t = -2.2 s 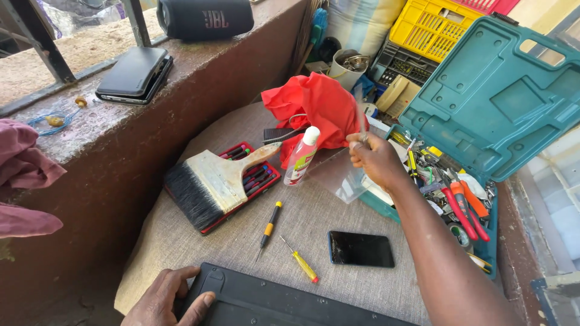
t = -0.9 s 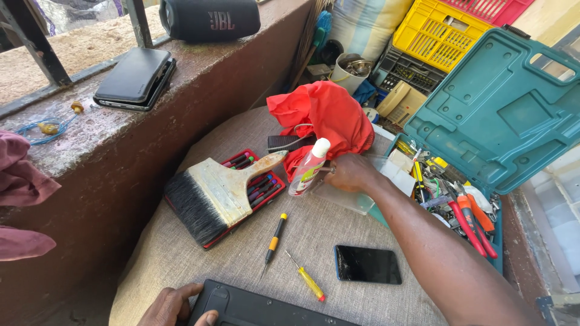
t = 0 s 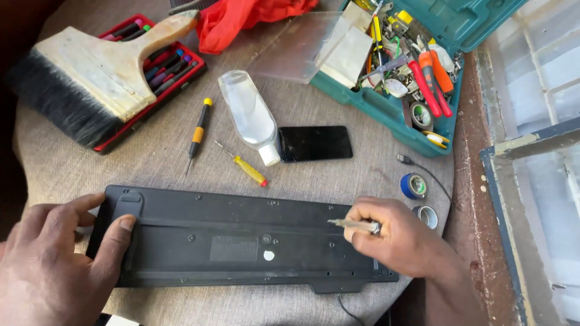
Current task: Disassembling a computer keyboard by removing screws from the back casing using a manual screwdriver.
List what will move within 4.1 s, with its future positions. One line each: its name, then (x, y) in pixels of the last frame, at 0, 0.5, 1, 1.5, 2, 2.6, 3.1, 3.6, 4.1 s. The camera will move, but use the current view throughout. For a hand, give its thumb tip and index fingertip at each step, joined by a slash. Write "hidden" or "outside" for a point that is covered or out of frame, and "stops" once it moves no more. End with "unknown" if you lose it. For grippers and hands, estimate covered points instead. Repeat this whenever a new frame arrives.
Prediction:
clear-handled tester screwdriver: (362, 225) (349, 250) (349, 250) (344, 245) (354, 254) (347, 250) (353, 242) (399, 230) (457, 230)
left hand: (126, 220)/(100, 198) (240, 274)/(237, 254) (240, 272)/(235, 253) (243, 270)/(237, 250) (252, 270)/(247, 252) (294, 284)/(290, 273) (309, 286)/(297, 282) (330, 318)/(328, 263) (335, 317)/(327, 259)
right hand: (347, 233)/(363, 241) (349, 252)/(347, 253) (349, 251)/(344, 252) (345, 251)/(345, 252) (347, 256)/(337, 255) (344, 251)/(342, 254) (339, 245)/(337, 246) (412, 264)/(404, 220) (484, 252)/(514, 226)

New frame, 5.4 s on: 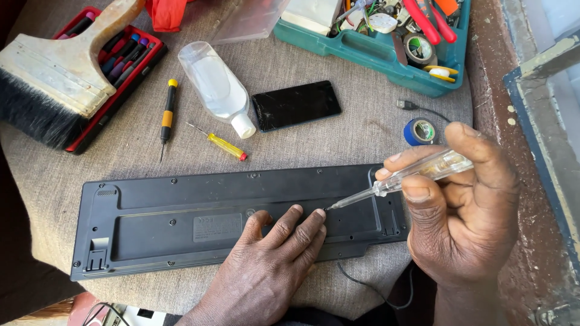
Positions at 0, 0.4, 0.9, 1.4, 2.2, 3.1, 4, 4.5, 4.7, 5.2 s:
clear-handled tester screwdriver: (399, 180) (398, 179) (396, 181) (385, 198) (376, 174) (385, 174) (388, 180) (380, 182) (373, 181) (380, 198)
right hand: (414, 182)/(458, 133) (410, 179)/(450, 131) (396, 182)/(443, 135) (387, 215)/(409, 171) (365, 188)/(390, 116) (354, 181)/(416, 127) (358, 188)/(418, 129) (346, 192)/(381, 136) (333, 172)/(372, 135) (338, 187)/(393, 144)

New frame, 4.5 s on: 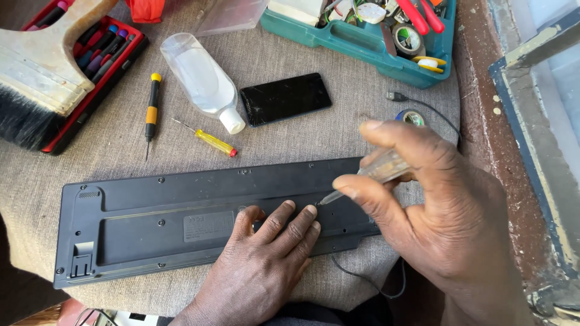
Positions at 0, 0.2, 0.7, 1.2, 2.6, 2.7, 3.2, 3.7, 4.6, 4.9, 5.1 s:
clear-handled tester screwdriver: (373, 174) (366, 173) (374, 189) (372, 180) (378, 182) (375, 188) (370, 187) (368, 189) (370, 183) (374, 178) (372, 196)
right hand: (340, 185)/(373, 127) (326, 165)/(365, 127) (332, 180)/(386, 135) (342, 194)/(376, 124) (369, 192)/(402, 107) (377, 198)/(394, 122) (365, 201)/(383, 142) (398, 190)/(392, 147) (361, 200)/(369, 141) (360, 181)/(390, 129) (383, 211)/(377, 147)

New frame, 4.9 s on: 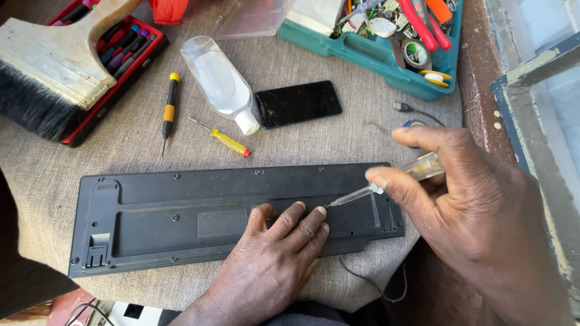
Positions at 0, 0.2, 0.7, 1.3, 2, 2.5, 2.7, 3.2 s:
clear-handled tester screwdriver: (390, 181) (389, 197) (380, 203) (374, 193) (388, 172) (396, 201) (377, 204) (362, 206)
left hand: (319, 255)/(326, 225) (318, 255)/(325, 225) (320, 256)/(327, 226) (320, 255)/(326, 226) (320, 258)/(328, 227) (322, 259)/(330, 228) (312, 262)/(327, 227) (308, 264)/(325, 228)
right hand: (376, 183)/(407, 135) (398, 212)/(396, 151) (376, 220)/(366, 167) (389, 209)/(382, 187) (375, 180)/(417, 143) (400, 217)/(410, 187) (404, 210)/(390, 196) (414, 204)/(379, 211)

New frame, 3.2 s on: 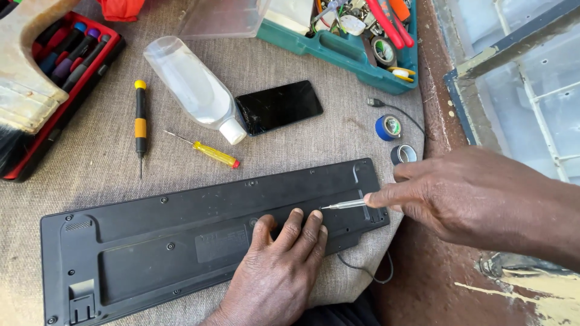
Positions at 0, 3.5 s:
clear-handled tester screwdriver: (355, 204) (352, 134)
left hand: (312, 266)/(322, 229) outside
right hand: (404, 197)/(371, 206) (351, 147)/(351, 126)

